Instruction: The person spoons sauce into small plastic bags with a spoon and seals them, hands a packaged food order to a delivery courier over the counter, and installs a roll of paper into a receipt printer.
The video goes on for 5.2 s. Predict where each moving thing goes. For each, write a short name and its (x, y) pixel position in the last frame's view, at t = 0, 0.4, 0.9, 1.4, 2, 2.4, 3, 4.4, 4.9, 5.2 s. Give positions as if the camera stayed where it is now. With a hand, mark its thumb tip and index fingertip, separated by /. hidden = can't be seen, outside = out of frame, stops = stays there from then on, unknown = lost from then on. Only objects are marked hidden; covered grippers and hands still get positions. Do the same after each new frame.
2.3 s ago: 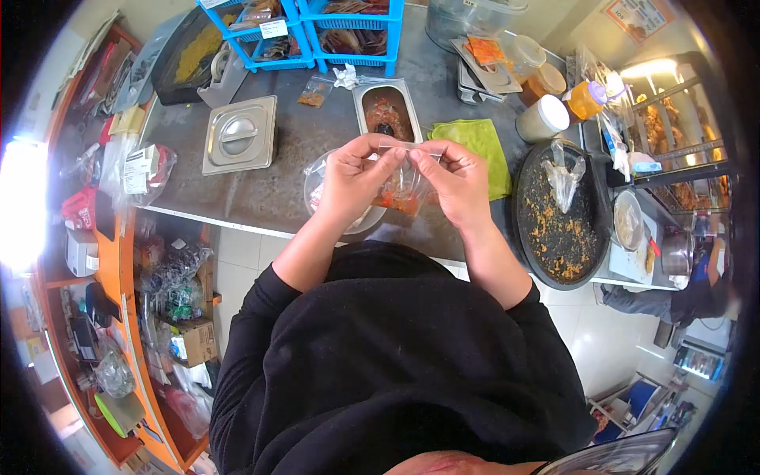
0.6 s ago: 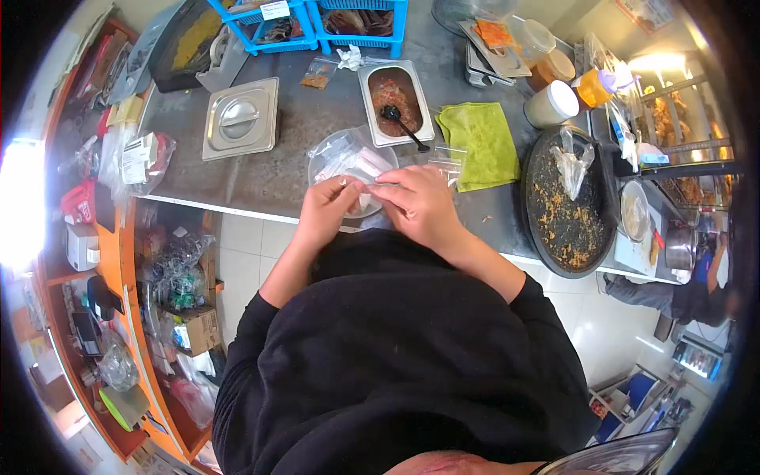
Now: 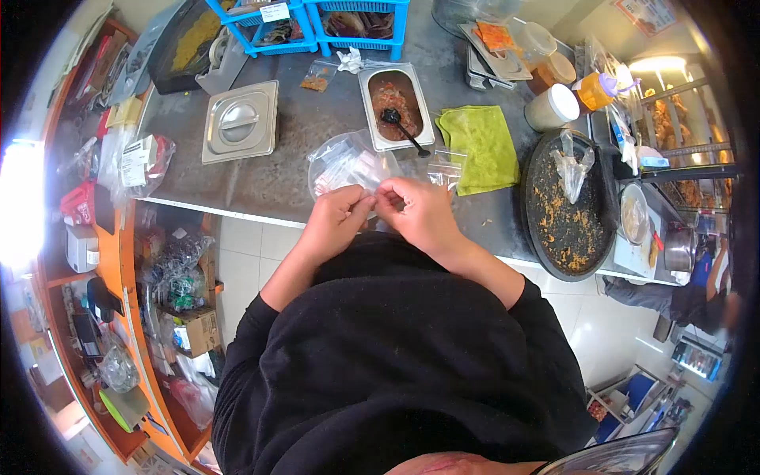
small zip bag for red sauce: (373, 199) (362, 198) (351, 149) (359, 135) (362, 130) (362, 128) (356, 121) (383, 102) (349, 107) (341, 105)
black long-handled spoon: (405, 132) (405, 132) (396, 111) (413, 97) (417, 98) (424, 108) (446, 114) (418, 90) (427, 103) (420, 118)
left hand: (373, 202)/(365, 212) (348, 188)/(344, 186) (340, 141)/(354, 126) (376, 150)/(353, 108) (378, 150)/(353, 104) (380, 146)/(342, 101) (377, 139)/(331, 93) (404, 116)/(341, 62) (372, 120)/(303, 74) (364, 120)/(298, 75)
right hand: (384, 201)/(387, 194) (375, 224)/(374, 214) (434, 143)/(421, 135) (426, 113)/(418, 106) (425, 104)/(423, 103) (435, 109)/(433, 108) (469, 105)/(466, 106) (435, 96)/(436, 96) (439, 94)/(439, 94) (427, 111)/(425, 109)

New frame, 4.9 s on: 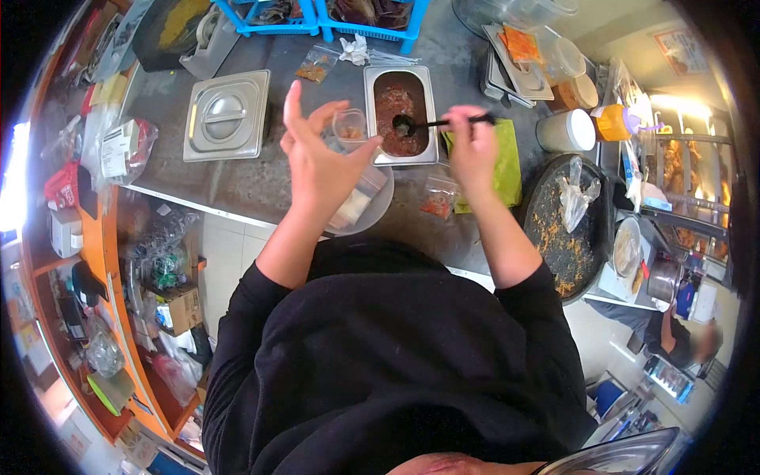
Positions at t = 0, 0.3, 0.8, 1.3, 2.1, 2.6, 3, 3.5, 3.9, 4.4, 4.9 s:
small zip bag for red sauce: (349, 127) (340, 124) (362, 126) (385, 136) (392, 139) (440, 168) (420, 190) (365, 190) (347, 165) (352, 162) (342, 158)
black long-handled spoon: (439, 122) (428, 136) (469, 126) (452, 161) hidden hidden hidden (408, 137) (408, 137) (413, 132) (418, 127)
left hand: (374, 142)/(297, 84) (366, 140)/(290, 84) (384, 145)/(320, 80) (405, 150)/(344, 76) (423, 162)/(339, 74) (432, 202)/(432, 157) (419, 191)/(410, 132) (393, 208)/(349, 146) (388, 184)/(334, 115) (389, 178)/(328, 104) (374, 163)/(307, 110)
right hand: (455, 114)/(454, 113) (437, 130)/(435, 127) (507, 121)/(503, 116) (490, 177)/(485, 190) (424, 163)/(423, 145) (467, 168)/(466, 151) (444, 177)/(446, 160) (375, 213)/(378, 159) (381, 196)/(379, 159) (407, 165)/(406, 154) (422, 131)/(419, 127)

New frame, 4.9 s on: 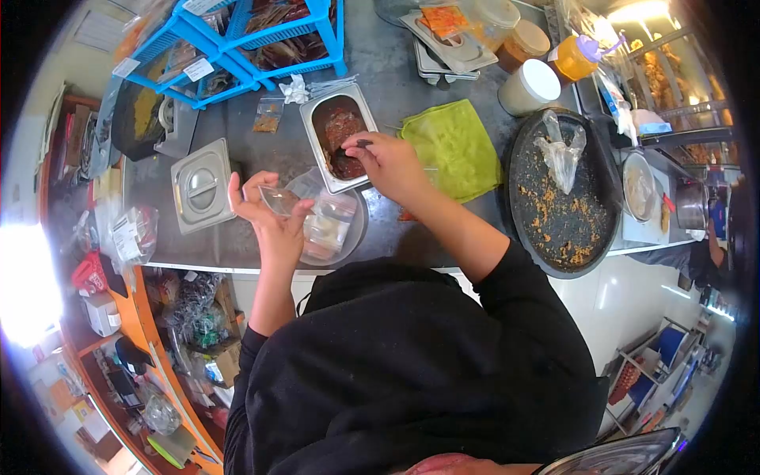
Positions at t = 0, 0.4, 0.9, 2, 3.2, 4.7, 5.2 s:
small zip bag for red sauce: (411, 209) (411, 209) (411, 209) (411, 209) (411, 209) (411, 204) (337, 122)
small zip bag for red sauce: (281, 203) (291, 204) (296, 195) (293, 193) (346, 213) (410, 197) (336, 125)
black long-handled spoon: (351, 147) (379, 143) (397, 127) (343, 198) (345, 167) stops
left hand: (314, 197)/(237, 174) (321, 199)/(247, 177) (330, 192)/(253, 165) (329, 185)/(240, 168) (325, 199)/(329, 189) (230, 225)/(247, 201) (153, 240)/(165, 218)
right hand: (352, 151)/(350, 147) (387, 124)/(383, 126) (431, 108)/(422, 105) (308, 224)/(299, 230) (366, 199)/(366, 188) (422, 190)/(428, 185) (363, 110)/(365, 100)

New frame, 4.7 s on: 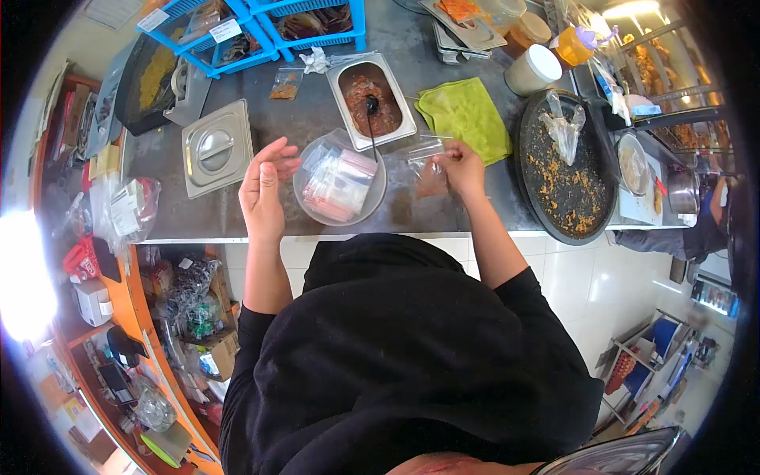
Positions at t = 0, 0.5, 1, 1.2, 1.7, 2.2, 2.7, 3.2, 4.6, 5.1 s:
small zip bag for red sauce: (430, 167) (387, 67) (224, 56) (226, 54) (240, 49) hidden hidden hidden hidden hidden
small zip bag for red sauce: (427, 162) (382, 71) (222, 57) (224, 55) (238, 49) hidden hidden hidden hidden hidden
rectangular steel sauce pan: (370, 101) (370, 101) (370, 101) (370, 101) (370, 101) (370, 101) (370, 101) (367, 101) (399, 20) (399, 20)
narrow steel pan lid: (465, 24) (465, 24) (465, 24) (465, 24) (465, 24) (465, 24) (465, 24) (465, 24) (451, 14) (393, 13)
zip bag of orange sauce: (460, 9) (460, 9) (460, 9) (460, 9) (460, 9) (460, 9) (460, 9) (460, 9) outside outside
left hand: (264, 161)/(281, 142) (166, 189)/(180, 167) (132, 232)/(139, 215) (132, 239)/(138, 223) (129, 226)/(138, 212) (133, 219)/(142, 205) (129, 233)/(137, 218) (251, 213)/(256, 212) (321, 216)/(324, 205) (302, 224)/(304, 212)
right hand: (439, 155)/(445, 151) (409, 59)/(409, 52) (235, 52)/(233, 49) (236, 47)/(236, 47) (245, 52)/(254, 51) (270, 82)/(275, 84) (239, 60)/(245, 57) (404, 113)/(411, 124) (487, 25)/(487, 30) (439, 13)/(446, 25)

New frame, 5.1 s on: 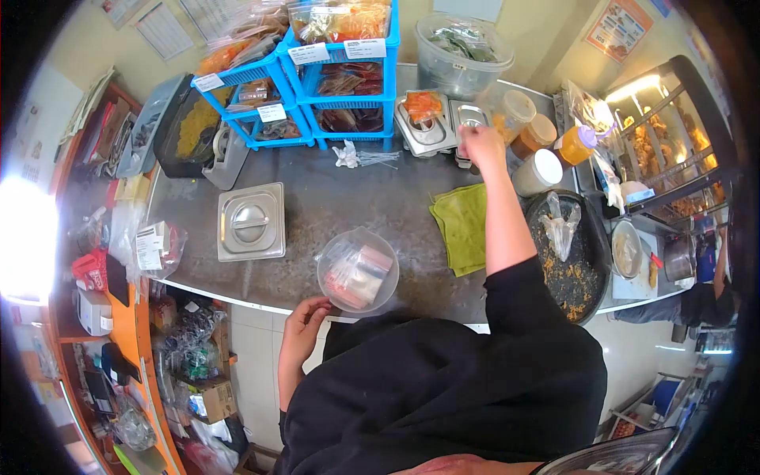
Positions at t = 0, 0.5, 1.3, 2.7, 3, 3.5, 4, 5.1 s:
zip bag of orange sauce: (423, 107) (420, 105) (350, 25) hidden (346, 28) hidden hidden hidden
clear round tub of empty zip bags: (357, 272) (357, 272) (357, 272) (454, 127) (391, 177) outside hidden hidden
left hand: (325, 309)/(327, 299) (322, 311)/(324, 301) (318, 310)/(320, 299) (272, 328)/(278, 310) outside outside outside (116, 471)/(104, 460)
right hand: (459, 126)/(465, 136) (434, 106)/(444, 110) (370, 20)/(370, 17) (482, 130)/(479, 144) (404, 175)/(416, 151) (174, 383)/(162, 368) (147, 391)/(140, 383) (108, 368)/(101, 355)

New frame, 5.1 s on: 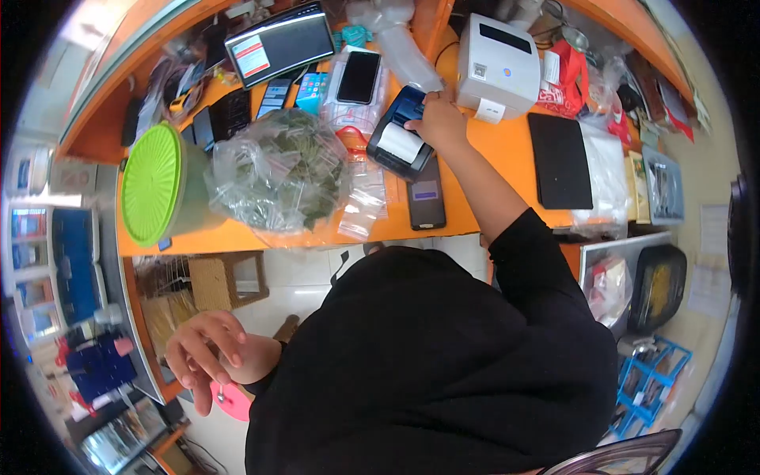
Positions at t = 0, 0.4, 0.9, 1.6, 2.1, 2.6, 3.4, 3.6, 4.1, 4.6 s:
black receipt printer with blue cover: (405, 133) (405, 130) (409, 123) (407, 117) stops
nearly used-up paper roll: (400, 142) (400, 142) (400, 142) (408, 128) (477, 146) stops
full white paper roll: hidden hidden hidden hidden hidden hidden hidden (347, 3) (271, 103) (272, 168)
left hand: (209, 415)/(190, 383) (149, 323)/(141, 279) (147, 310)/(142, 263) (144, 279)/(150, 228) (164, 221)/(181, 180) (176, 207)/(191, 207) (203, 174)/(214, 164) (222, 162)/(230, 156) (255, 129)/(264, 101) (305, 221)/(246, 155)
right hand: (410, 125)/(431, 101) (407, 122)/(429, 99) (431, 71)/(445, 65) (403, 128)/(412, 121) (500, 114)/(509, 109) outside outside (350, 11)/outside (280, 130)/(281, 92) (312, 179)/(292, 147)

